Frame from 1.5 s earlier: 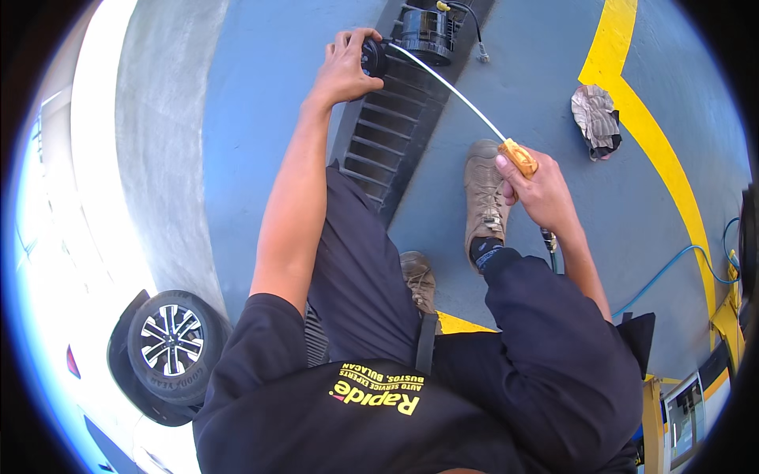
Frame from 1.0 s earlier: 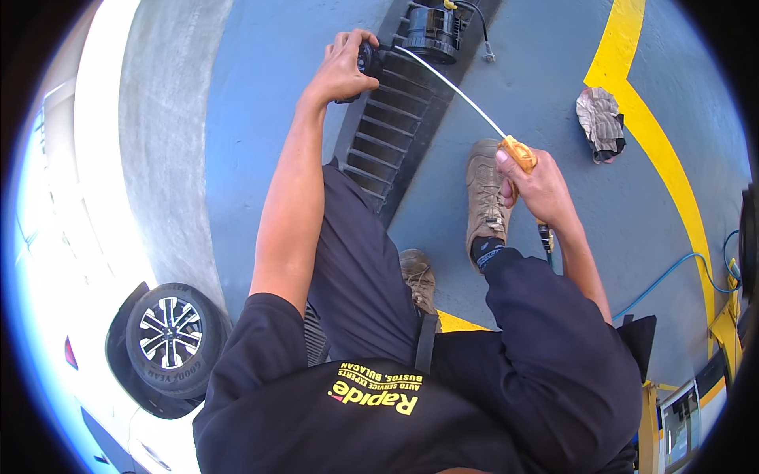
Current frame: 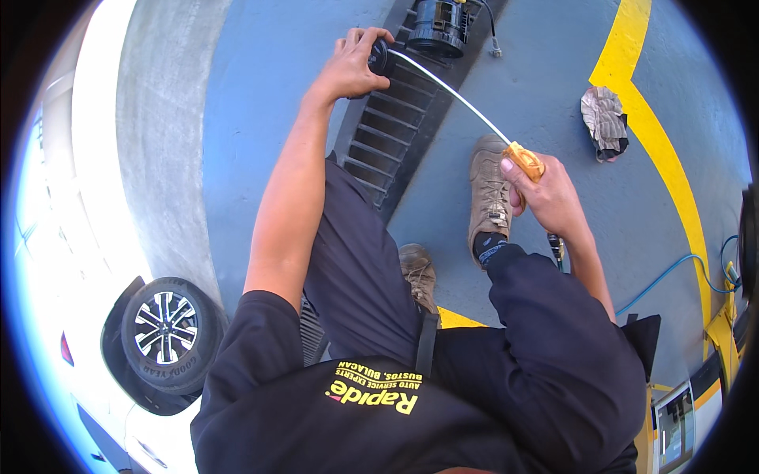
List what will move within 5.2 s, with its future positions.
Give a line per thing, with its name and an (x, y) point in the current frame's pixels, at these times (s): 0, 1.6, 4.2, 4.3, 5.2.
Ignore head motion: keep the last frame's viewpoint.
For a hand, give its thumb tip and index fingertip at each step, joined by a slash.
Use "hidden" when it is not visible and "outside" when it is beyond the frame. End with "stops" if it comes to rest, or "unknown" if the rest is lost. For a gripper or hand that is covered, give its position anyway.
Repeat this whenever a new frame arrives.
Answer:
air blow gun with orange handle and long metal nozzle: (522, 159) outside hidden hidden hidden
black round fuel filter head: (377, 58) (387, 80) stops
left hand: (379, 79)/(388, 39) (401, 343)/(400, 316) unknown
right hand: (505, 158)/(515, 181) outside/(636, 470) unknown

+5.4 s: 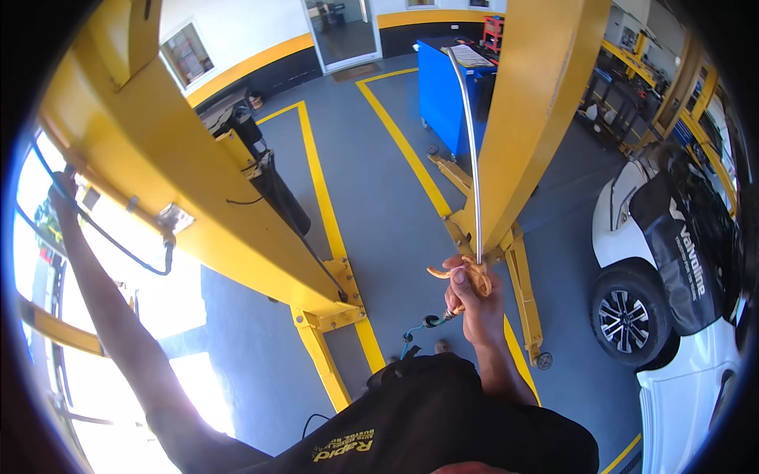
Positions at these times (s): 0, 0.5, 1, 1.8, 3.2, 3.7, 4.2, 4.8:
air blow gun with orange handle and long metal nozzle: (478, 275) (419, 298) (415, 306) outside outside outside outside outside
left hand: (69, 169)/(72, 169) (82, 179)/(77, 171) (162, 288)/(153, 283) (542, 456)/(541, 449) unknown
right hand: (455, 269)/(446, 268) (402, 290)/(401, 294) (403, 314)/(389, 302) outside outside outside outside outside

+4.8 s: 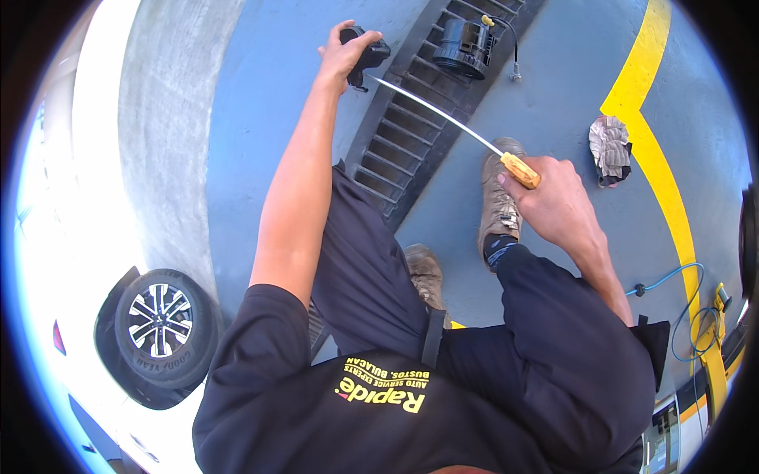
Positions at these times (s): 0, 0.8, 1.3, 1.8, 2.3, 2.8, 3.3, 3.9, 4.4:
air blow gun with orange handle and long metal nozzle: (517, 168) (502, 165) (506, 166) (500, 165) (512, 156) (511, 175) (503, 173) (506, 176) (509, 176)
black round fuel filter head: (365, 52) (369, 46) (372, 46) (361, 40) (363, 47) (376, 49) (375, 50) (378, 50) (382, 49)
left hand: (380, 38)/(349, 25) (379, 26)/(352, 16) (381, 22)/(362, 15) (365, 16)/(343, 9) (370, 25)/(349, 16) (383, 33)/(366, 18) (376, 28)/(366, 21) (377, 26)/(370, 20) (383, 26)/(375, 20)
right hand: (509, 178)/(521, 185) (497, 178)/(509, 187) (501, 179)/(512, 187) (500, 175)/(512, 182) (504, 174)/(514, 181) (504, 188)/(520, 199) stops

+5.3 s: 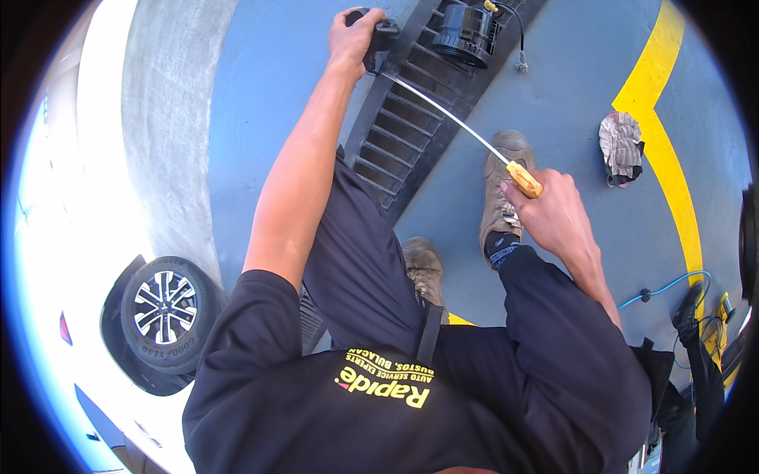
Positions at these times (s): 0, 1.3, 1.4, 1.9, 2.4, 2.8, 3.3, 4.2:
air blow gun with orange handle and long metal nozzle: (522, 178) (512, 175) (511, 175) (511, 176) (516, 179) (528, 176) (521, 174) (520, 150)
black round fuel filter head: (379, 36) (383, 38) (383, 38) (382, 39) (374, 36) (362, 28) (354, 7) (364, 26)
left hand: (382, 14)/(363, 10) (383, 16)/(370, 10) (383, 16)/(371, 9) (388, 22)/(368, 13) (385, 16)/(356, 10) (370, 11)/(330, 22) (395, 19)/outside (397, 37)/(343, 13)
right hand: (511, 186)/(527, 194) (502, 183)/(517, 192) (501, 183)/(517, 192) (502, 184)/(518, 193) (507, 188)/(521, 188) (519, 193)/(528, 184) (506, 178)/(520, 176) (504, 159)/(522, 171)

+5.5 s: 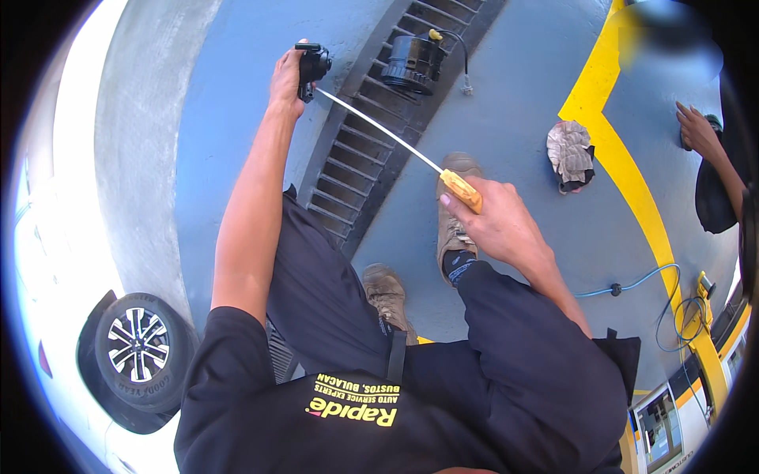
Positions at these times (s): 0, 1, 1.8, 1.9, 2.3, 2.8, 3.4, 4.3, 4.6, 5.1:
air blow gun with orange handle and long metal nozzle: (458, 187) (448, 188) (448, 184) (447, 185) (473, 190) (474, 182) (451, 171) (454, 170) (446, 174) (450, 193)
black round fuel filter head: (312, 64) (317, 54) (328, 54) (329, 54) (320, 49) (325, 47) (315, 59) (258, 65) (269, 61) (290, 52)
left hand: (303, 42)/(305, 49) (328, 43)/(303, 41) (340, 44)/(313, 38) (340, 44)/(313, 38) (339, 44)/(295, 38) (359, 61)/(307, 31) (332, 52)/(292, 50) (233, 53)/(249, 58) (248, 47)/(264, 55) (269, 39)/(284, 42)
right hand: (446, 195)/(467, 207) (438, 198)/(464, 211) (439, 195)/(463, 208) (439, 195)/(463, 208) (464, 203)/(478, 195) (464, 194)/(476, 188) (450, 186)/(463, 189) (448, 180)/(459, 185) (441, 188)/(455, 193) (445, 205)/(450, 194)

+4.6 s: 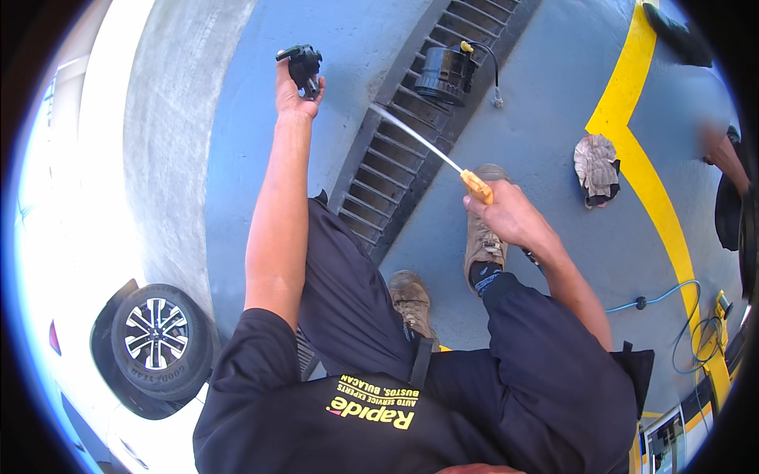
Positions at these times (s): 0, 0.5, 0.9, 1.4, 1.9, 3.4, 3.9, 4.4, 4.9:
air blow gun with orange handle and long metal nozzle: (476, 185) (479, 204) (503, 197) (489, 205) (483, 202) (480, 191) stops
black round fuel filter head: (302, 66) (323, 59) (336, 57) (331, 45) (333, 47) (344, 46) (331, 52) (340, 53) (345, 51)
left hand: (281, 52)/(297, 60) (302, 45)/(316, 48) (316, 44)/(331, 46) (288, 53)/(327, 43) (305, 57)/(319, 58) (320, 72)/(347, 60) (329, 74)/(337, 70) (334, 77)/(335, 74) (337, 71)/(338, 67)
right hand: (470, 199)/(483, 204) (473, 216)/(479, 205) (486, 205)/(497, 200) (475, 219)/(487, 209) (473, 212)/(482, 206) (466, 201)/(481, 200) stops

